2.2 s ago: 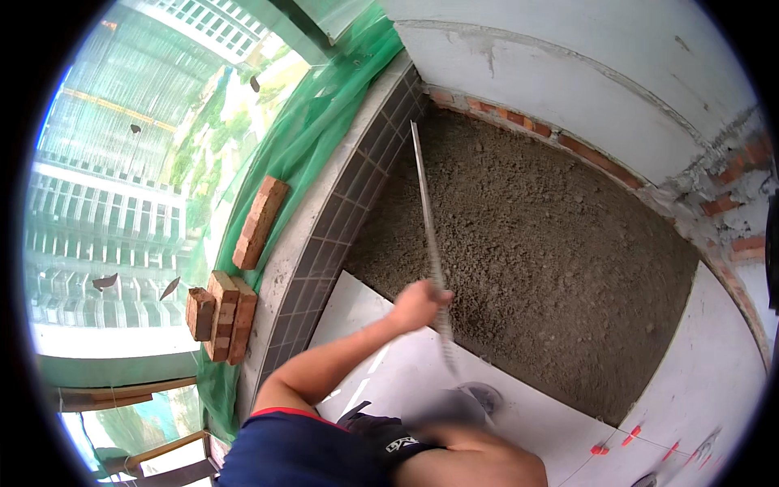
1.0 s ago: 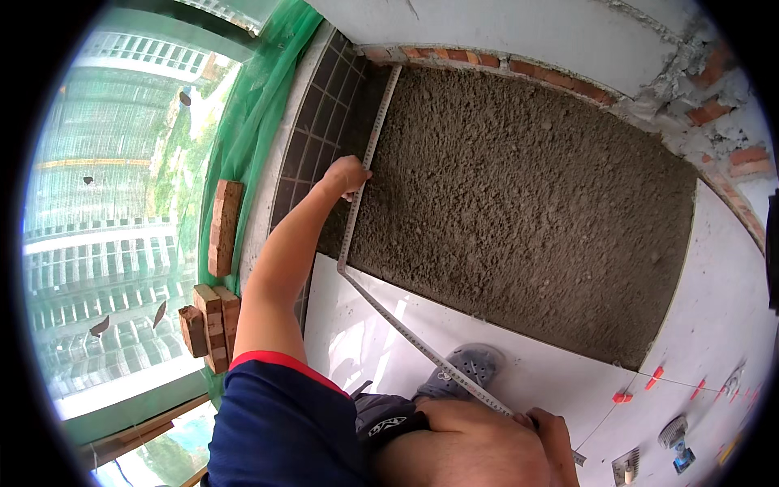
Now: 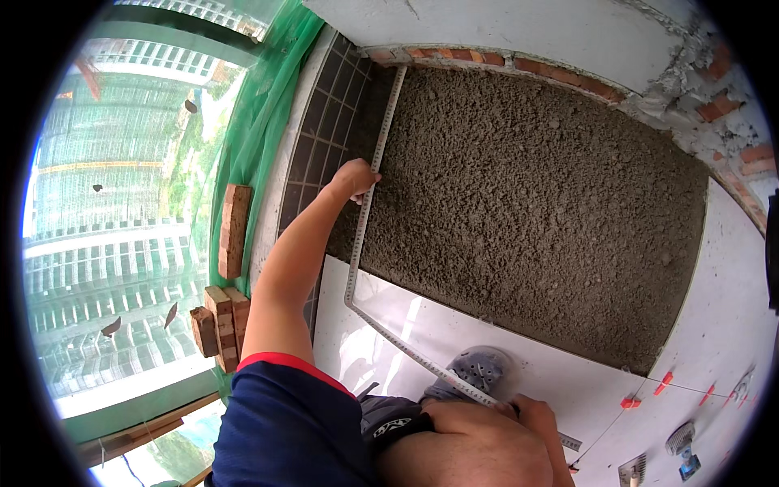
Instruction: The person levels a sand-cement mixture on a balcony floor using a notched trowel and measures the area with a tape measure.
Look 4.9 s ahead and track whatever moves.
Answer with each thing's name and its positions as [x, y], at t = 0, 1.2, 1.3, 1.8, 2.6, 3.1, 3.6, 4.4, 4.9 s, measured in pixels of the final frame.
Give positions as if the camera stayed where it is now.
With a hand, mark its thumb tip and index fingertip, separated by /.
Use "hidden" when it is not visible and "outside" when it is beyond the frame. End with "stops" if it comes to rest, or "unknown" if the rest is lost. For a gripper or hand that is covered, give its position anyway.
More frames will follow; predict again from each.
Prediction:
white tape measure: [353, 273] [349, 276] [347, 278] [349, 277] [589, 212] [608, 153] [619, 161] stops
left hand: [380, 176]/[362, 192] [378, 181]/[358, 195] [377, 183]/[357, 195] [377, 185]/[356, 196] [486, 134]/[495, 154] [470, 107]/[476, 115] [446, 113]/[452, 116] stops
right hand: [499, 406]/[511, 414] [480, 403]/[493, 408] [479, 402]/[493, 409] [479, 402]/[493, 409] [699, 456]/[687, 473] [720, 288]/[720, 290] [725, 269]/[725, 271] [725, 260]/[725, 270] [724, 262]/[725, 270]

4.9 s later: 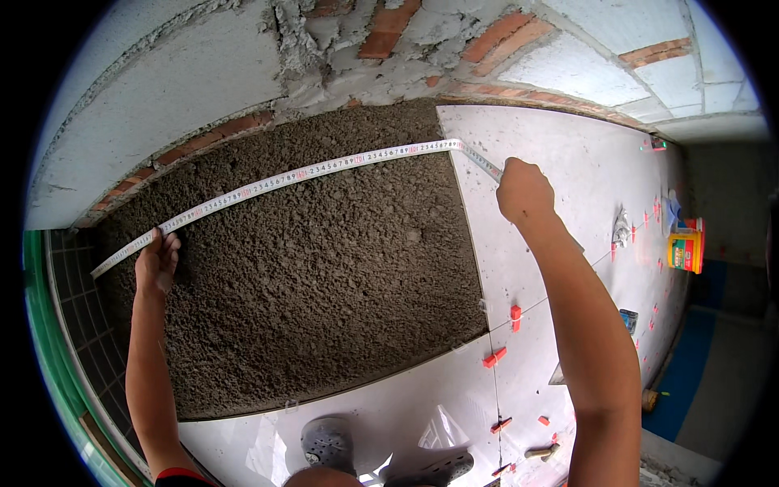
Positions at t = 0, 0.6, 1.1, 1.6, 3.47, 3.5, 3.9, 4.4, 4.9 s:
white tape measure: [304, 174] [310, 172] [263, 261] [301, 384] [388, 356] [387, 355] [359, 327] [293, 128] [292, 130]
left hand: [154, 233]/[161, 228] [160, 229]/[167, 225] [196, 289]/[217, 296] [241, 389]/[258, 393] [220, 388]/[228, 386] [219, 388]/[228, 387] [196, 340]/[210, 348] [168, 176]/[175, 176] [154, 187]/[159, 187]
right hand: [503, 179]/[510, 185] [512, 182]/[515, 187] [576, 225]/[579, 227] [585, 338]/[586, 337] [542, 348]/[542, 346] [542, 346]/[541, 344] [593, 307]/[594, 306] [532, 144]/[531, 143] [495, 133]/[501, 137]

